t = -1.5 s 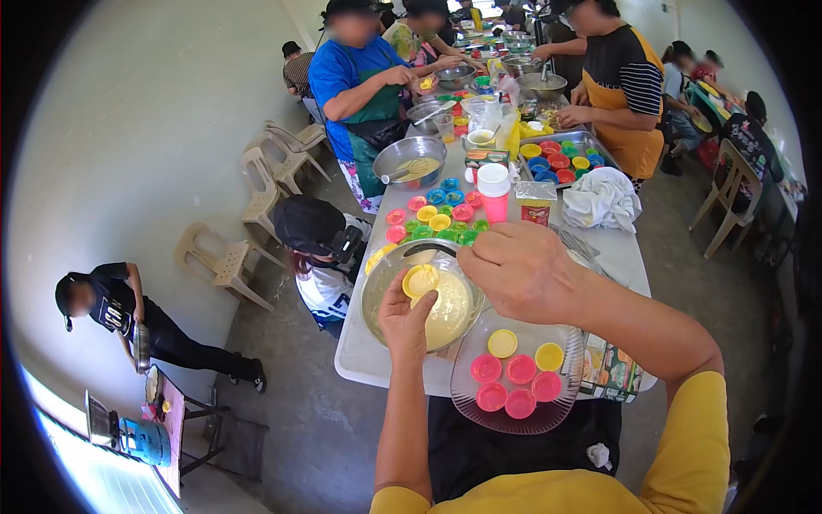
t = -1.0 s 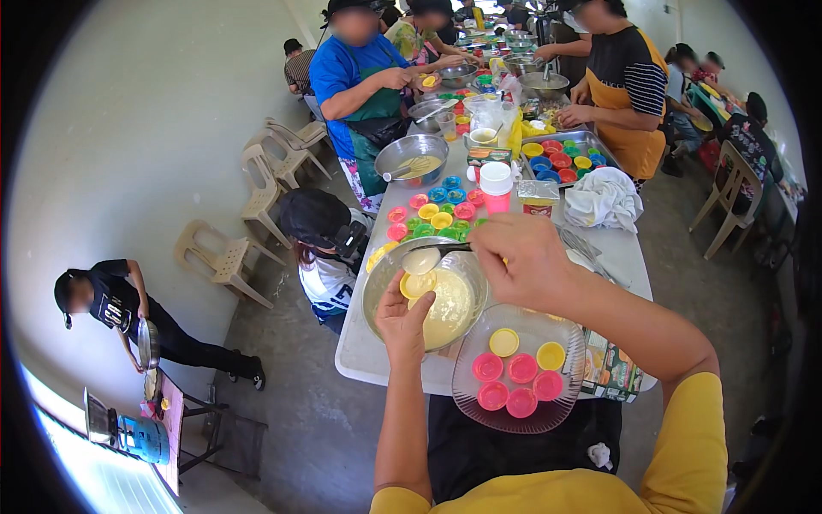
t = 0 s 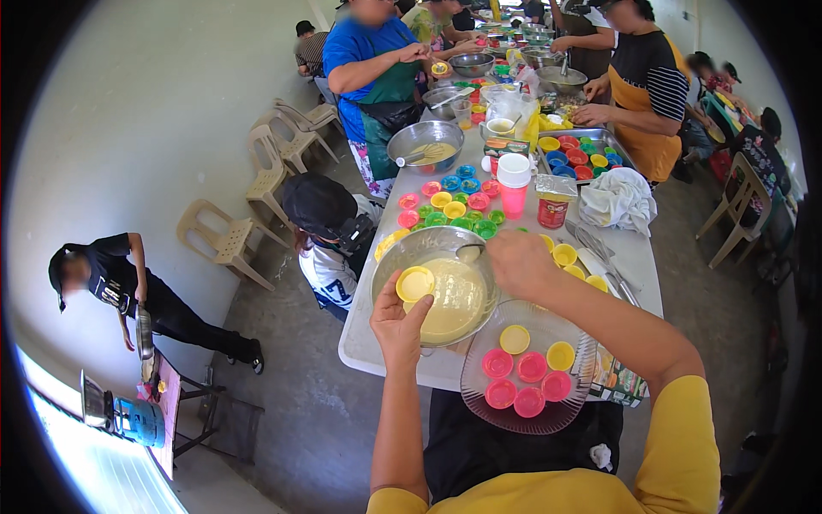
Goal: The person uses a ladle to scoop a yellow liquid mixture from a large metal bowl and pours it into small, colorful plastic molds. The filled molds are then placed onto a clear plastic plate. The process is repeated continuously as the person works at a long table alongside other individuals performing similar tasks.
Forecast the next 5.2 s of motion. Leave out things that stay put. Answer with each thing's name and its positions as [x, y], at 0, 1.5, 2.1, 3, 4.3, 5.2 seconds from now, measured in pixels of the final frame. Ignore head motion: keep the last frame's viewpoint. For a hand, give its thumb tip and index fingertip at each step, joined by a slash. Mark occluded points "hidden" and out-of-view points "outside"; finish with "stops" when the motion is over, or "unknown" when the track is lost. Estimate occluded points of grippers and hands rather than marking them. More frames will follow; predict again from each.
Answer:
black plastic spoon: [480, 249] [517, 256] [475, 242] [464, 245] [471, 248] [485, 270]
small yellow plastic mold: [415, 284] [413, 288] [439, 280] [430, 278] [432, 278] [421, 288]
left hand: [430, 297]/[401, 269] [427, 303]/[400, 276] [453, 294]/[425, 263] [446, 294]/[418, 263] [448, 292]/[419, 264] [437, 303]/[408, 275]
right hand: [495, 259]/[498, 258] [551, 235]/[550, 238] [507, 227]/[504, 228] [506, 273]/[502, 262] [516, 247]/[513, 245] [517, 279]/[508, 271]

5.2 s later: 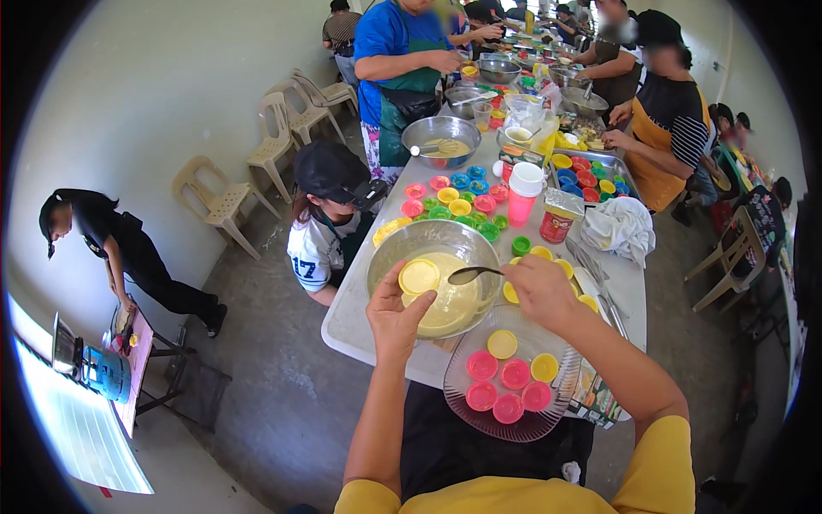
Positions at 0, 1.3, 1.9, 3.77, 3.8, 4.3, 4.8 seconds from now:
black plastic spoon: [484, 270] [486, 290] stops
small yellow plastic mold: [419, 276] [448, 310] [514, 347] [558, 345] [555, 346] [530, 351] [529, 351]
small yellow plastic mold: [545, 368] [545, 368] hidden [499, 375] [494, 377] [480, 392] [480, 393]
left hand: [433, 294]/[407, 262] [459, 335]/[437, 288] [513, 371]/[497, 300] [489, 366]/[487, 353] [484, 369]/[481, 356] [468, 383]/[464, 370] [468, 384]/[463, 372]
right hand: [514, 283]/[508, 274] [509, 332]/[481, 264] [525, 366]/[486, 309] [562, 358]/[549, 305] [557, 358]/[545, 306] [534, 365]/[520, 318] [528, 367]/[518, 320]

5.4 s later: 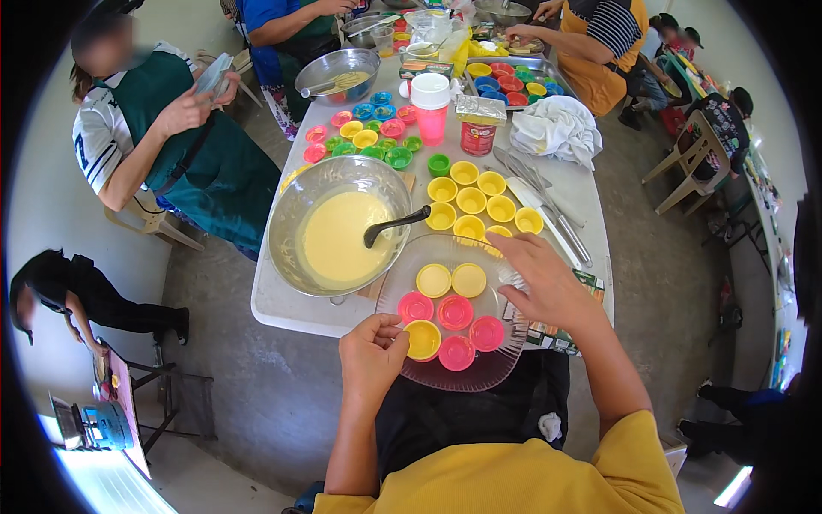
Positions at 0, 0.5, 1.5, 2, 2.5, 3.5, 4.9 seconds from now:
black plastic spoon: [396, 222] [396, 222] [396, 222] [396, 222] [396, 222] [367, 243] [367, 219]
small yellow plastic mold: [421, 339] [467, 352] [472, 329] [473, 320] [394, 321] [338, 346] [342, 334]
left hand: [402, 334]/[396, 321] [449, 347]/[448, 334] [477, 351]/[457, 313] [481, 340]/[455, 305] [413, 337]/[373, 306] [359, 358]/[316, 336] [364, 345]/[322, 325]
right hand: [505, 295]/[492, 233] [470, 379]/[474, 317] [464, 351]/[484, 293] [463, 344]/[480, 284] [431, 246]/[443, 198] [388, 234]/[383, 229] [400, 216]/[401, 214]

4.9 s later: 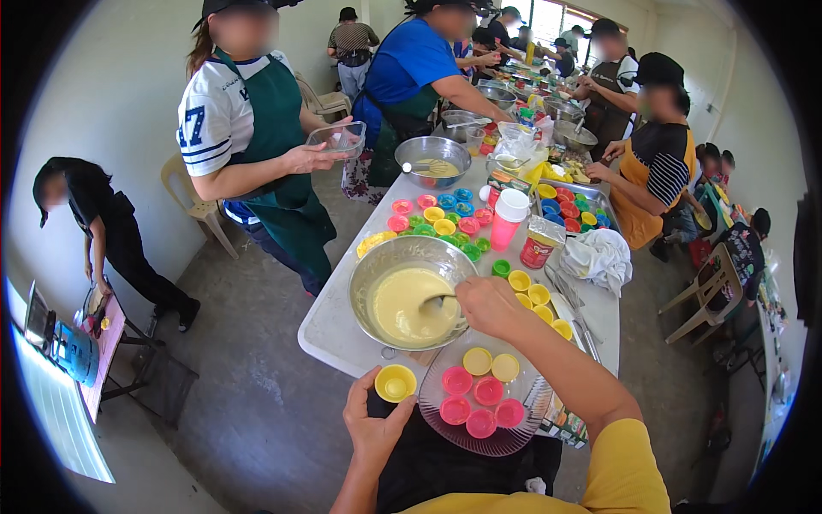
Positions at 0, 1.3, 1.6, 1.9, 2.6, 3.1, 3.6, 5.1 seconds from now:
black plastic spoon: [443, 297] [437, 288] [424, 286] [413, 302] [408, 307] hidden hidden hidden
right hand: [468, 302]/[468, 301] [443, 311]/[443, 309] [432, 317]/[433, 315] [427, 323]/[429, 322] [423, 328]/[425, 325] [428, 320]/[431, 318] [422, 335]/[424, 331] [412, 335]/[413, 331]

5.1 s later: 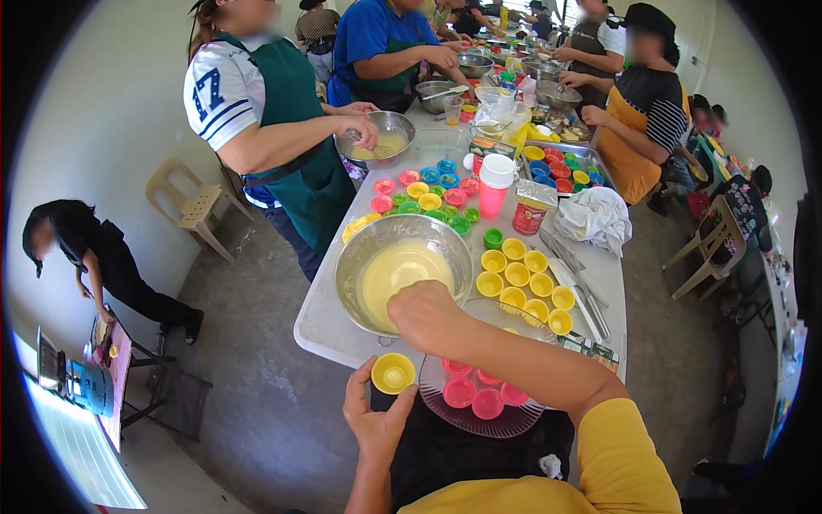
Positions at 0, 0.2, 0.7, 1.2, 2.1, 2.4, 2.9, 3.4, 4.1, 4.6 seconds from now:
black plastic spoon: hidden hidden hidden [399, 270] [429, 255] [447, 249] [425, 295] [455, 279] [487, 282] [508, 276]
small yellow plastic mold: [393, 373] [391, 375] [387, 374] [395, 367] [390, 365] [388, 367] [364, 343] [369, 330] [393, 312] [398, 309]
left hand: [412, 387]/[375, 361] [410, 388]/[372, 362] [407, 388]/[370, 363] [413, 383]/[375, 356] [406, 379]/[370, 351] [405, 382]/[369, 354] [383, 358]/[347, 332] [386, 345]/[351, 320] [410, 329]/[376, 299] [414, 325]/[380, 295]
right hand: [406, 319]/[407, 314] [414, 303]/[415, 298] [407, 314]/[410, 314] [415, 293]/[415, 292] [449, 271]/[450, 270] [463, 265]/[465, 265] [451, 281]/[452, 286] [485, 266]/[486, 273] [519, 268]/[519, 275] [540, 261]/[541, 269]

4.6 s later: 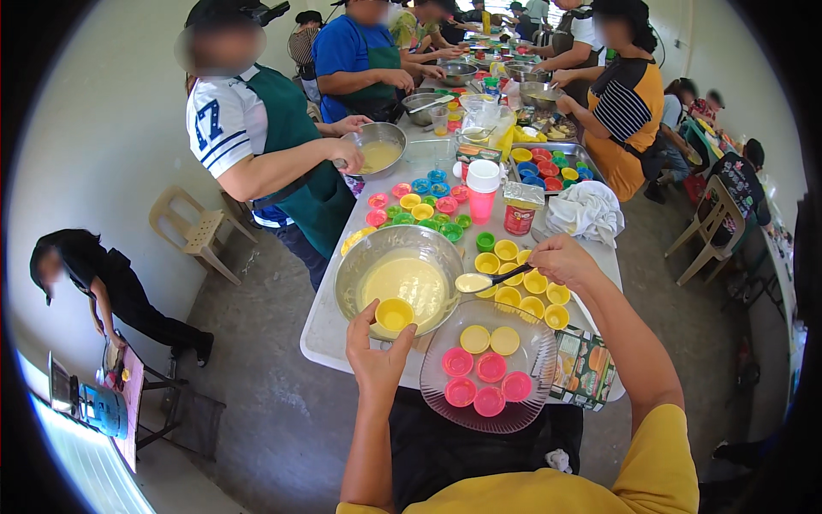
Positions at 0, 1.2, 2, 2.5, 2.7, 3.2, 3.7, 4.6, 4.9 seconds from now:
black plastic spoon: [498, 276] [439, 260] [447, 258] [456, 270] [443, 248] [445, 297] [474, 289] [457, 254] [440, 258]
small yellow plastic mold: [394, 315] [404, 288] [402, 287] [389, 292] [384, 296] [376, 303] [385, 300] [390, 289] [400, 288]
left hand: [411, 329]/[376, 303] [419, 299]/[392, 275] [416, 299]/[389, 273] [402, 305]/[376, 282] [398, 309]/[371, 285] [390, 317]/[361, 293] [399, 315]/[371, 290] [405, 303]/[376, 279] [413, 301]/[385, 277]
right hand: [528, 259]/[530, 266] [476, 266]/[484, 266] [483, 252]/[481, 257] [489, 250]/[489, 260] [461, 263]/[466, 261] [466, 278]/[464, 281] [501, 270]/[503, 278] [497, 235]/[500, 243] [474, 237]/[475, 244]

